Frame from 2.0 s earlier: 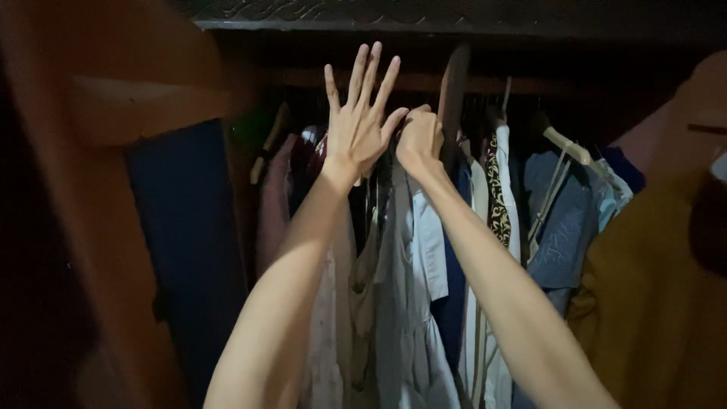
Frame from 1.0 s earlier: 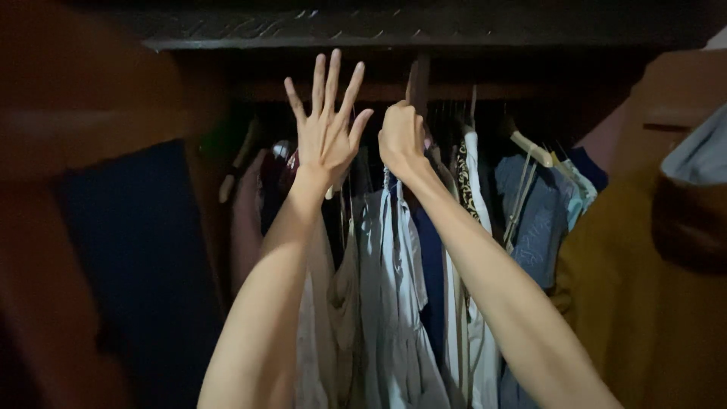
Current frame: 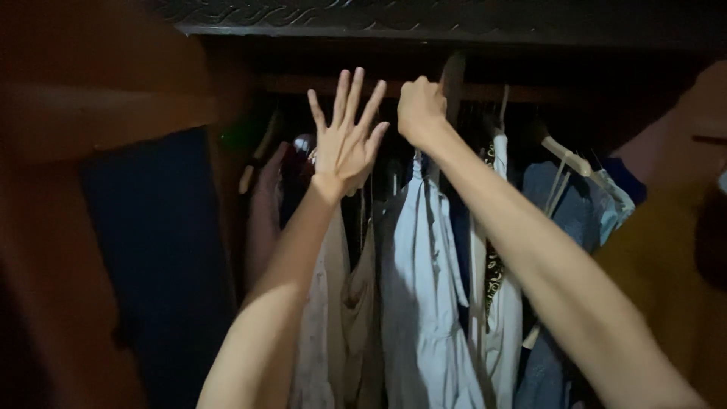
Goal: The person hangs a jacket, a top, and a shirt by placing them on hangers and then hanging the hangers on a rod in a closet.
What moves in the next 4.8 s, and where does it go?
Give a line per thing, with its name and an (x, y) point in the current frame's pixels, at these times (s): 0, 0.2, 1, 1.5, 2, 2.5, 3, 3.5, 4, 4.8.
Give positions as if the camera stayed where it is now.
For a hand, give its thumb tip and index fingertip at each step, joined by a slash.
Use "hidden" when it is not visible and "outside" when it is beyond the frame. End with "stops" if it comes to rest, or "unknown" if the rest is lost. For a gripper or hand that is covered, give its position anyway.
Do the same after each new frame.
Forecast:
light grey dress on a hanger: (423, 295) (426, 287) (405, 304) (399, 324) (413, 357) (416, 342) (414, 353) (400, 407) outside (401, 382)
left hand: (387, 126)/(383, 84) (385, 140)/(387, 105) (378, 152)/(382, 118) (379, 162)/(380, 129) (412, 286)/(407, 253) outside/(438, 372) outside/(431, 386) outside/(406, 371) outside outside
right hand: (410, 115)/(411, 106) (409, 112)/(410, 101) (408, 152)/(413, 139) (387, 158)/(407, 141) (417, 299)/(447, 267) outside outside outside/(444, 395) outside outside

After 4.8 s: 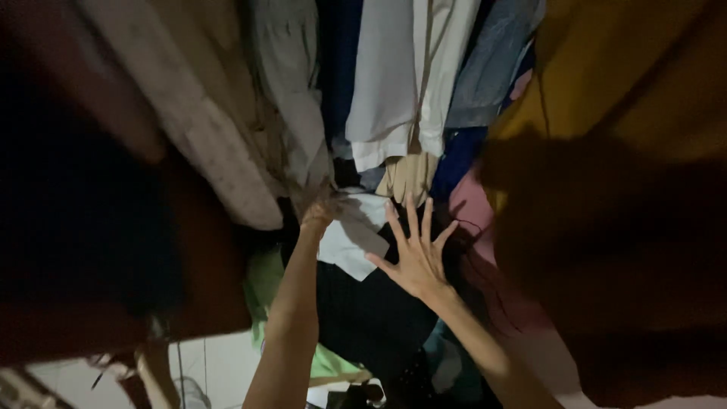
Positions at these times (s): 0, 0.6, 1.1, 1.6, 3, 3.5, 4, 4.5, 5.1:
light grey dress on a hanger: (295, 102) (279, 77) (286, 97) (294, 107) outside stops
black strappy top: (369, 312) (369, 312) (369, 312) (369, 312) (369, 312) (369, 312) (364, 303) (356, 300) (367, 325)
left hand: (343, 203)/(321, 168) (311, 152)/(288, 125) (334, 198)/(318, 172) (338, 196)/(326, 176) (351, 319)/(336, 288) (340, 348)/(326, 318) (333, 392)/(318, 362) (361, 378)/(347, 350) (328, 393)/(317, 387)
right hand: (367, 256)/(390, 201) (351, 224)/(371, 178) (347, 246)/(365, 202) (352, 251)/(367, 211) (381, 315)/(396, 257) (388, 350)/(397, 295) (395, 396)/(385, 384) (362, 390)/(351, 375) (392, 367)/(390, 356)

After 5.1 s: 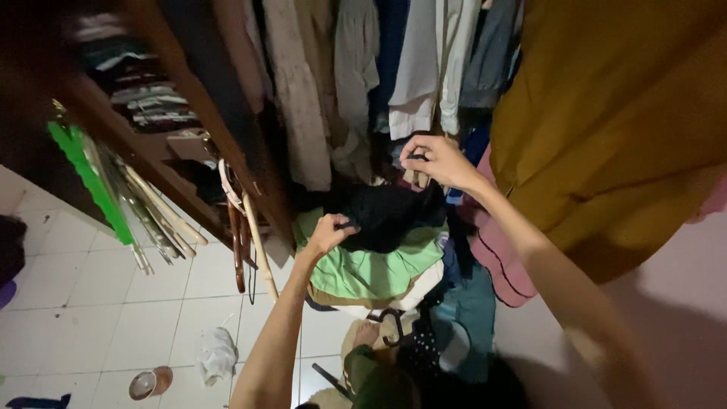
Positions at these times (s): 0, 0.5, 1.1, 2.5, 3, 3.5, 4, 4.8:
black strappy top: (389, 214) (377, 210) (376, 207) (360, 210) (360, 217) (381, 220) (406, 217) (418, 234)
light wooden hanger: (258, 241) (258, 241) (258, 241) (228, 220) (221, 232) (297, 329) (330, 111) (393, 120)
left hand: (354, 230)/(347, 229) (333, 160)/(328, 172) (371, 165)/(366, 140) (242, 238)/(236, 241) (235, 252)/(228, 255) (297, 350)/(305, 300) (388, 149)/(382, 129) (455, 186)/(440, 147)
right hand: (405, 167)/(405, 162) (419, 138)/(422, 134) (369, 145)/(369, 154) (335, 157)/(329, 166) (336, 167)/(329, 174) (390, 169)/(383, 175) (435, 168)/(431, 174) (465, 180)/(454, 183)

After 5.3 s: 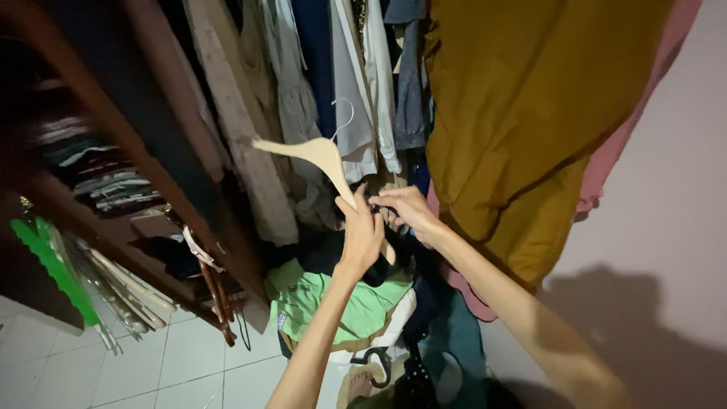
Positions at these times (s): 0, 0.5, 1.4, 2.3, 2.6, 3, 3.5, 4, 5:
black strappy top: (335, 252) (327, 255) (362, 247) (336, 230) (339, 226) (342, 223) (358, 173) (469, 37) (493, 4)
light wooden hanger: (323, 153) (308, 168) (308, 155) (351, 128) (350, 125) (331, 107) outside hidden outside
left hand: (377, 214)/(361, 184) (351, 194)/(351, 189) (362, 184)/(354, 167) (230, 153)/(211, 155) (228, 138)/(213, 143) (247, 108)/(241, 109) outside outside outside
right hand: (374, 199)/(373, 206) (384, 195)/(372, 196) (379, 194)/(381, 189) (446, 187)/(446, 178) (449, 188)/(449, 179) (434, 173)/(436, 161) outside outside outside

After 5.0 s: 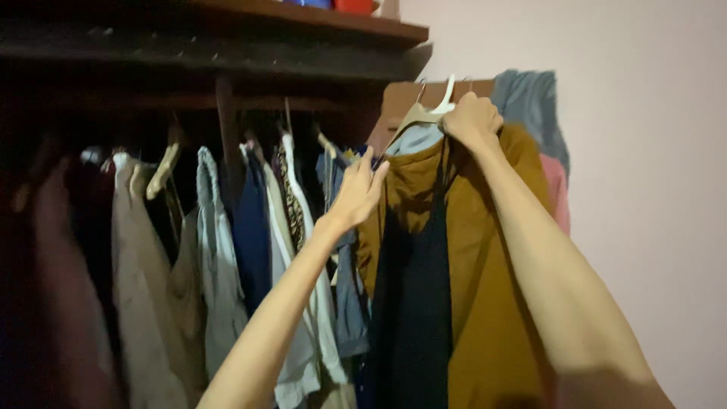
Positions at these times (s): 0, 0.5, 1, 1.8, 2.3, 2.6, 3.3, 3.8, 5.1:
black strappy top: (411, 312) (410, 352) (408, 396) stops
left hand: (385, 168)/(367, 149) (364, 218)/(353, 200) (278, 403)/(265, 386) outside outside outside outside outside outside

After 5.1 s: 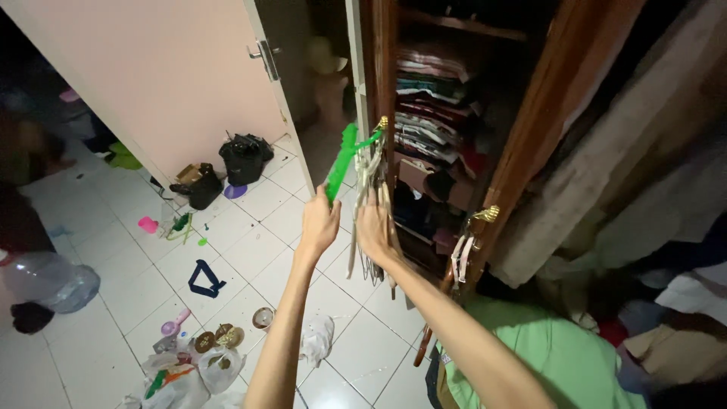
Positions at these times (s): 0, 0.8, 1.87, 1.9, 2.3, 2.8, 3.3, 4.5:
light green shirt: (534, 358) (534, 358) (556, 374) (558, 373) (571, 372) (583, 371) (587, 365) (587, 364)
green plastic hanger: (342, 162) (350, 176) hidden hidden hidden hidden hidden hidden
thin wire hanger: (361, 210) (399, 332) hidden hidden hidden hidden hidden hidden
left hand: (337, 200)/(326, 184) (344, 226)/(327, 200) outside outside outside outside/(523, 408) (544, 403)/(545, 398) (529, 369)/(532, 358)
right hand: (364, 204)/(373, 190) outside/(424, 404) outside outside outside outside outside (629, 404)/(632, 408)

